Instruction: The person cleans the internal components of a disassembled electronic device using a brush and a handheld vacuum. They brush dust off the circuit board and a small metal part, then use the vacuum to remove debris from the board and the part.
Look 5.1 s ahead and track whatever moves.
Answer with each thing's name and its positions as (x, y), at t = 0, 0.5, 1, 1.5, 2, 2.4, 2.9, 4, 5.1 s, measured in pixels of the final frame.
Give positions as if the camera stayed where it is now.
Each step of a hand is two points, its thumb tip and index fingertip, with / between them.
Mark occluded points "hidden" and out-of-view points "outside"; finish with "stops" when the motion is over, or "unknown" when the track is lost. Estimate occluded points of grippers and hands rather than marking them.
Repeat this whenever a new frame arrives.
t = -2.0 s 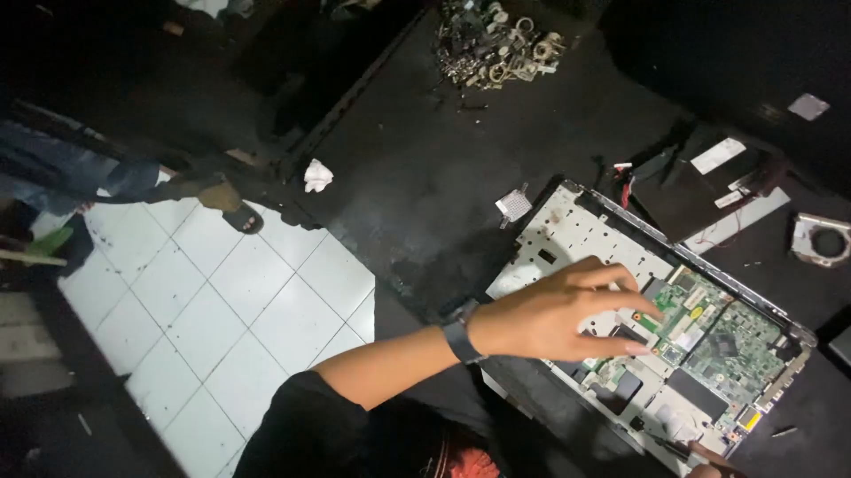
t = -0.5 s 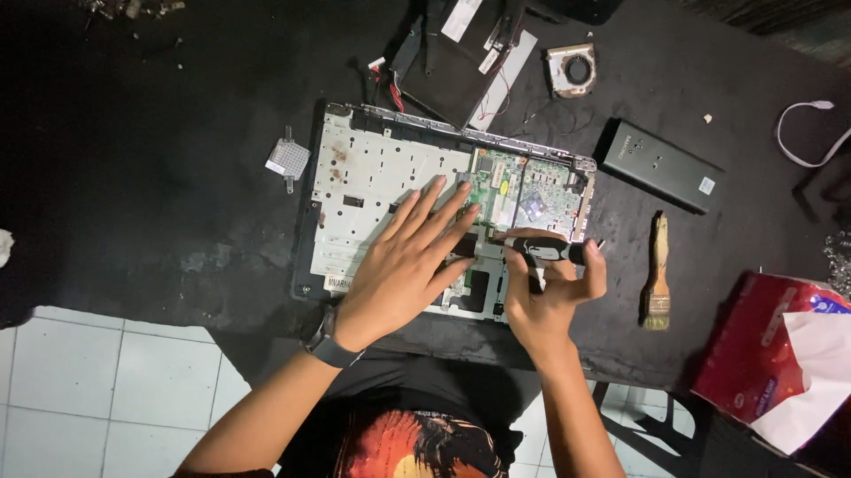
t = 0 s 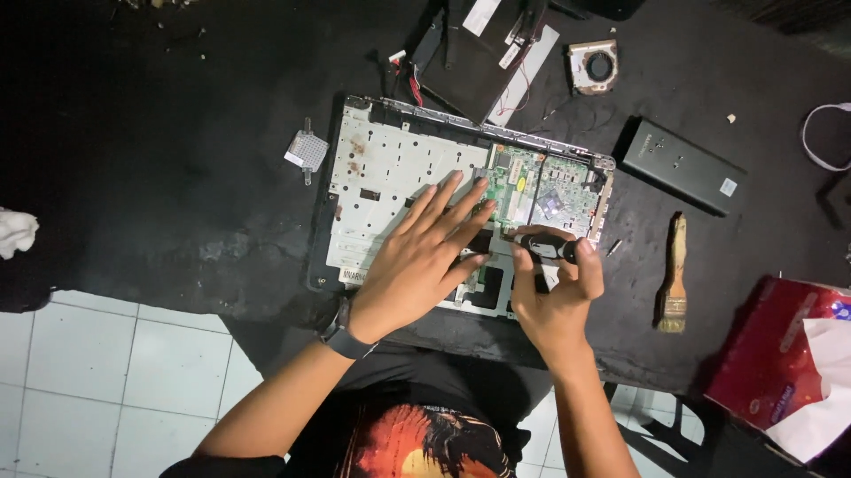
right hand: (520, 252)/(575, 248) (519, 249)/(573, 237) (522, 247)/(577, 243) (524, 247)/(575, 267) (518, 248)/(568, 249) (525, 246)/(572, 252) (517, 249)/(560, 247) (530, 250)/(574, 252) (527, 253)/(571, 245)

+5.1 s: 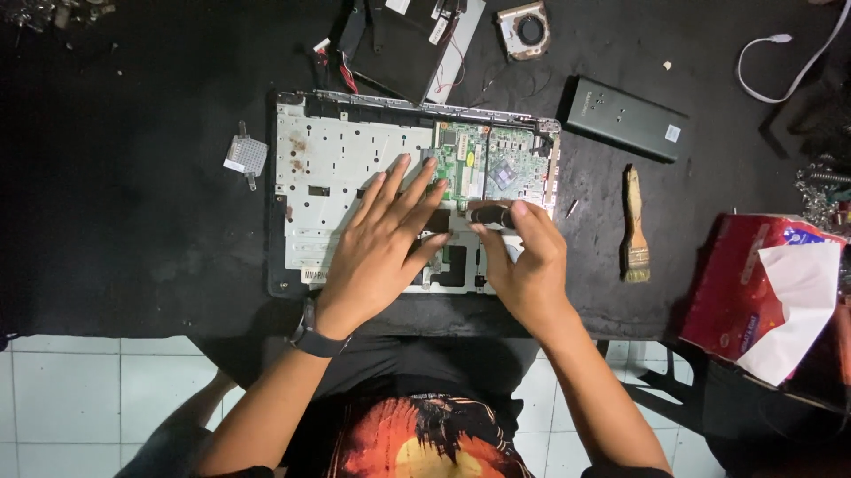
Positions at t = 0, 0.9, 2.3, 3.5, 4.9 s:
black and silver screwdriver: (493, 216) (493, 219) (557, 204) stops
right hand: (482, 226)/(513, 210) (480, 231)/(519, 213) (525, 214)/(599, 185) (522, 216)/(596, 187) (523, 221)/(603, 192)

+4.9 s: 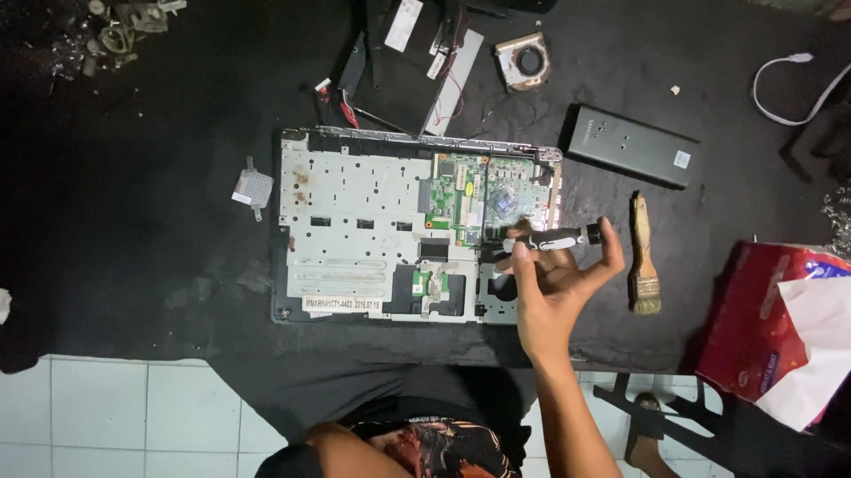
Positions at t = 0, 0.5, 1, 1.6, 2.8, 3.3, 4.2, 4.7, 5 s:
black and silver screwdriver: (552, 239) (549, 241) (612, 271) (600, 282) stops
wooden-handled paintbrush: (644, 256) (644, 256) (644, 256) (644, 256) (528, 199) (507, 191) (520, 146) (523, 146) (509, 176)
right hand: (522, 251)/(602, 223) (520, 250)/(599, 224) (582, 258)/(676, 250) (594, 265)/(626, 234) (516, 214)/(519, 204) (495, 201)/(494, 195) (500, 163)/(498, 162) (497, 162)/(497, 158) (495, 196)/(491, 192)

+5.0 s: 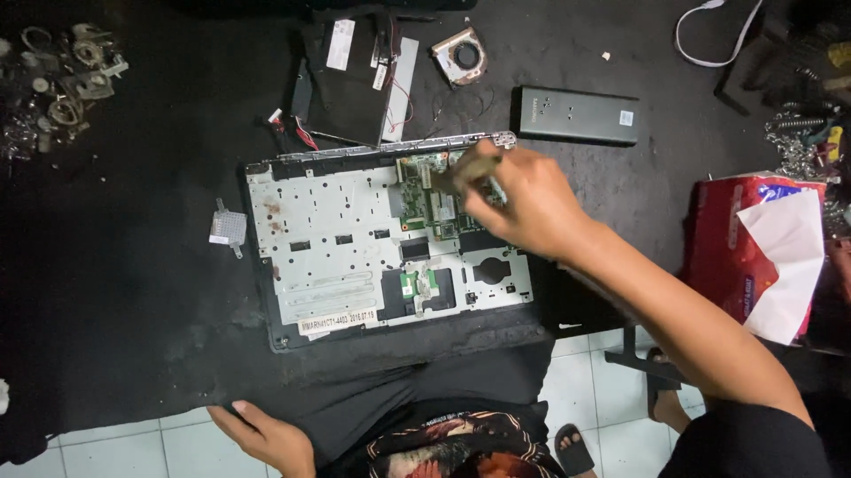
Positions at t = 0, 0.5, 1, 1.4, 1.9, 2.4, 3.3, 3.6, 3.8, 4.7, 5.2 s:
wooden-handled paintbrush: (469, 170) (506, 141) (550, 154) (552, 214) (538, 222) (480, 216) (419, 171) (427, 176) (435, 169) (448, 180) (439, 197)
right hand: (462, 191)/(458, 188) (497, 160)/(505, 166) (534, 167)/(547, 172) (543, 229)/(553, 218) (526, 230)/(535, 241) (469, 222)/(468, 234) (406, 181)/(413, 190) (411, 185)/(415, 198) (422, 176)/(423, 188) (447, 189)/(426, 171) (436, 186)/(413, 170)

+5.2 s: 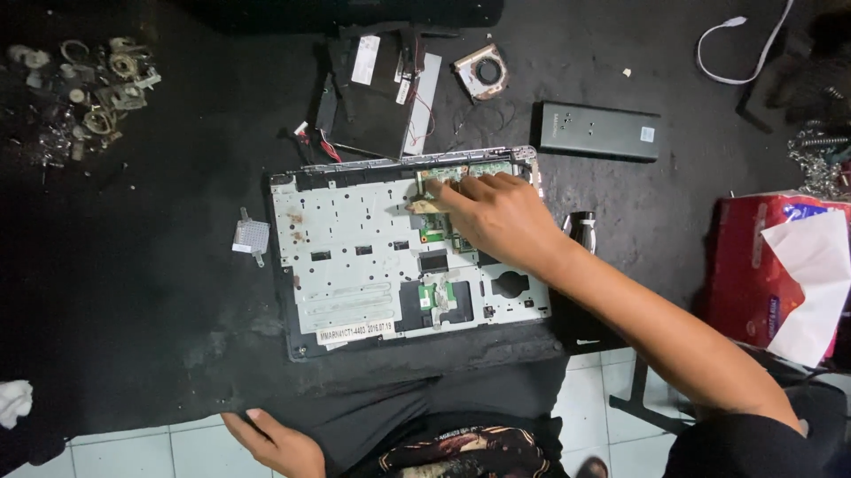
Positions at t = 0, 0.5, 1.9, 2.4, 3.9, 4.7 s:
wooden-handled paintbrush: (459, 210) (464, 211) (465, 218) (566, 136) (524, 257) (443, 208)
right hand: (456, 199)/(435, 184) (463, 198)/(434, 184) (477, 209)/(427, 180) (540, 139)/(542, 152) (507, 250)/(513, 269) (416, 213)/(421, 225)

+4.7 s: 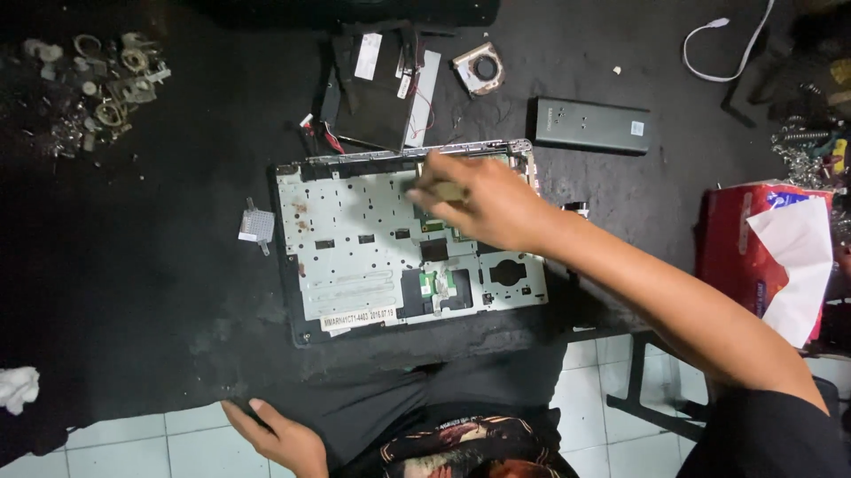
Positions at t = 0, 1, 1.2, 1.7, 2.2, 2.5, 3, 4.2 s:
wooden-handled paintbrush: (441, 193) (586, 223) (654, 188) (610, 163) (599, 185) (611, 182) (596, 175) (527, 277)
small square metal heatsink plate: (257, 226) (257, 226) (257, 226) (257, 226) (257, 226) (257, 226) (259, 220) (430, 299)
left hand: (250, 402)/(223, 400) (253, 400)/(226, 404) (253, 399)/(227, 402) (251, 401)/(224, 401) (203, 359)/(205, 339) (251, 239)/(233, 215) (268, 238)/(244, 222) (424, 319)/(421, 283)
right hand: (415, 197)/(420, 210) (571, 216)/(584, 233) (617, 173)/(661, 212) (587, 178)/(617, 165) (627, 199)/(631, 194) (622, 189)/(629, 185) (591, 176)/(609, 174) (537, 302)/(518, 305)

